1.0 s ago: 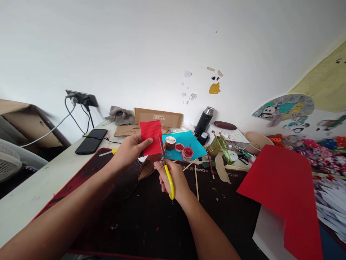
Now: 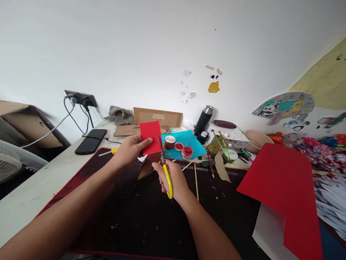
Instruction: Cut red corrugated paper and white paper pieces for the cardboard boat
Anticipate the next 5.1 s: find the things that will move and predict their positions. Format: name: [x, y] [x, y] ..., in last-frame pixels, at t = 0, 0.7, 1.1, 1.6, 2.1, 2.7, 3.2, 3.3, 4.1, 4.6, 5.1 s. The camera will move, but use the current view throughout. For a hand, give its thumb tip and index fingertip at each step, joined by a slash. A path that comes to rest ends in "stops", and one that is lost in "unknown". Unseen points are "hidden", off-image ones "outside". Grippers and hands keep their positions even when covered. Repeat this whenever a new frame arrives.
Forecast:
small red corrugated paper piece: [151, 137] [149, 136] [148, 136] [148, 136] [148, 139] [151, 147] [151, 147] [152, 147] [151, 149] [151, 153] [152, 154]
left hand: [157, 139]/[153, 145] [156, 137]/[154, 142] [154, 137]/[154, 141] [153, 137]/[153, 142] [154, 139]/[154, 144] [158, 149]/[156, 153] [159, 150]/[155, 155] [159, 150]/[154, 155] [154, 135]/[150, 142] [154, 140]/[149, 146] [154, 140]/[149, 147]
right hand: [149, 161]/[156, 170] [147, 163]/[153, 169] [145, 171]/[150, 167] [145, 172]/[151, 167] [145, 170]/[150, 166] [149, 163]/[152, 168] [150, 162]/[155, 171] [150, 161]/[155, 172] [148, 163]/[152, 172] [146, 167]/[148, 166] [149, 163]/[154, 174]

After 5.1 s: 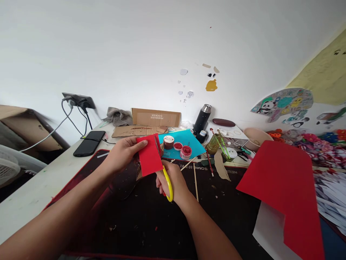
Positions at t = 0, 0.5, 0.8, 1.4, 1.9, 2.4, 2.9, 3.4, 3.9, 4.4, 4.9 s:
small red corrugated paper piece: [150, 155] [150, 155] [149, 156] [150, 162] [146, 163] [130, 150] [132, 153] [135, 159] [138, 160] [141, 162] [140, 163]
scissors with yellow and red handles: [163, 168] [165, 168] [163, 169] [163, 167] [162, 167] [172, 160] [162, 160] [166, 159] [226, 175] [197, 175] [189, 186]
thin red paper strip: hidden hidden hidden hidden hidden [155, 160] [156, 159] [156, 149] [183, 157] [212, 165] [212, 165]
left hand: [151, 141]/[147, 148] [153, 141]/[148, 147] [151, 141]/[148, 147] [155, 151]/[149, 155] [152, 150]/[146, 156] [130, 136]/[129, 143] [131, 140]/[130, 147] [139, 148]/[133, 152] unknown
right hand: [147, 164]/[152, 174] [146, 165]/[150, 173] [144, 168]/[150, 173] [150, 169]/[149, 169] [149, 165]/[151, 171] [165, 155]/[167, 160] [157, 163]/[161, 159] [158, 160]/[163, 160] [212, 172]/[215, 174] [189, 177]/[193, 177] [190, 192]/[194, 183]

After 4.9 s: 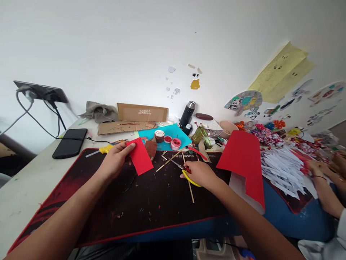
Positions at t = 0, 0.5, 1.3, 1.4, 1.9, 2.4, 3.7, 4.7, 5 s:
small red corrugated paper piece: [140, 156] [145, 167] [155, 142] [155, 144] [153, 148] stops
left hand: [140, 143]/[136, 150] [149, 153]/[142, 159] [139, 176]/[140, 168] [139, 175]/[139, 172] [144, 172]/[147, 170] [145, 172]/[145, 171] [146, 172]/[143, 172] [145, 174]/[143, 172] [142, 176]/[140, 175]
right hand: [183, 175]/[185, 168] [159, 168]/[160, 171] [154, 144]/[157, 150] [153, 147]/[156, 152] [153, 151]/[158, 156] [153, 150]/[157, 155] [152, 151]/[157, 156] [151, 153]/[154, 155] [152, 152]/[154, 155]

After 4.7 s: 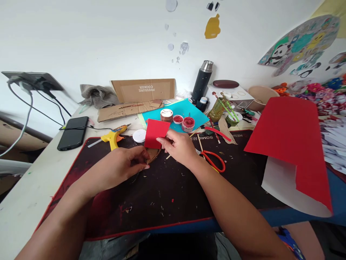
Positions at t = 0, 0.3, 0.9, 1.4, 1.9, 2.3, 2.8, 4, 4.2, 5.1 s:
small red corrugated paper piece: [157, 134] [158, 133] [154, 135] [125, 120] [125, 121] [130, 125] [136, 132] [110, 117] [110, 118] [114, 118]
scissors with yellow and red handles: [203, 155] [203, 155] [203, 155] [198, 156] [200, 155] [188, 148] [144, 171] [144, 159] [146, 158] [150, 158]
left hand: [150, 165]/[149, 162] [148, 168]/[146, 166] [151, 147]/[146, 151] [137, 131]/[136, 137] [135, 132]/[139, 135] [137, 137]/[142, 140] [141, 147]/[147, 149] [124, 129]/[128, 134] [125, 129]/[128, 135] [130, 131]/[131, 137]
right hand: [157, 139]/[161, 141] [158, 138]/[161, 140] [152, 140]/[156, 143] [195, 154]/[196, 151] [208, 166]/[203, 157] [191, 168]/[197, 162] [142, 173]/[140, 168] [136, 154]/[147, 164] [138, 155]/[148, 164] [141, 154]/[151, 164]

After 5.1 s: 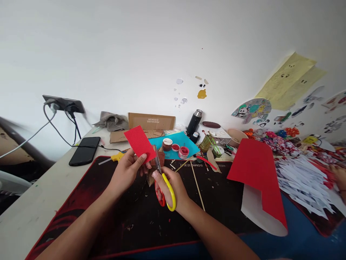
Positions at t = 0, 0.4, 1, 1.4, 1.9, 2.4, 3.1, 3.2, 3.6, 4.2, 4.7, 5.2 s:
small red corrugated paper piece: [140, 144] [142, 144] [136, 142] [129, 144] [142, 151] [147, 170] [144, 155] [142, 154] [148, 157] [152, 160] stops
scissors with yellow and red handles: [161, 174] [162, 174] [164, 176] [165, 176] [164, 165] [169, 171] [170, 168] [169, 167] [166, 167] stops
left hand: [150, 153]/[146, 158] [151, 154]/[148, 157] [144, 151]/[141, 154] [142, 149]/[140, 159] [153, 159]/[148, 168] [140, 153]/[144, 149] [147, 152]/[144, 154] [147, 150]/[144, 151] [148, 153]/[144, 143] [151, 157]/[148, 147] stops
right hand: [152, 172]/[156, 182] [153, 172]/[158, 183] [154, 174]/[158, 183] [173, 174]/[155, 177] [154, 164]/[154, 168] [159, 176]/[163, 178] [166, 166]/[159, 172] [167, 165]/[159, 173] [160, 164]/[159, 174] stops

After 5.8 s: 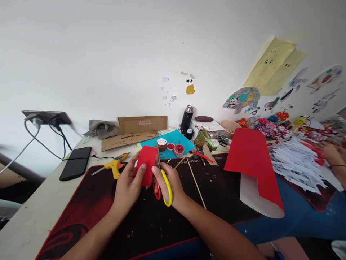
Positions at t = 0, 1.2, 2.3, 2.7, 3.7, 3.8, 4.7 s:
small red corrugated paper piece: [146, 165] [148, 166] [156, 175] [155, 180] [153, 165] [153, 165] [153, 162]
scissors with yellow and red handles: [160, 170] [163, 172] [189, 175] [197, 176] stops
left hand: [146, 162]/[142, 152] [148, 163]/[145, 153] [153, 172]/[154, 165] [148, 165]/[147, 158] [148, 169]/[145, 170] [147, 169]/[145, 171] [149, 168]/[146, 168]
right hand: [149, 167]/[156, 177] [156, 168]/[159, 180] [177, 171]/[177, 164] [154, 182]/[163, 185] [154, 169]/[156, 171] stops

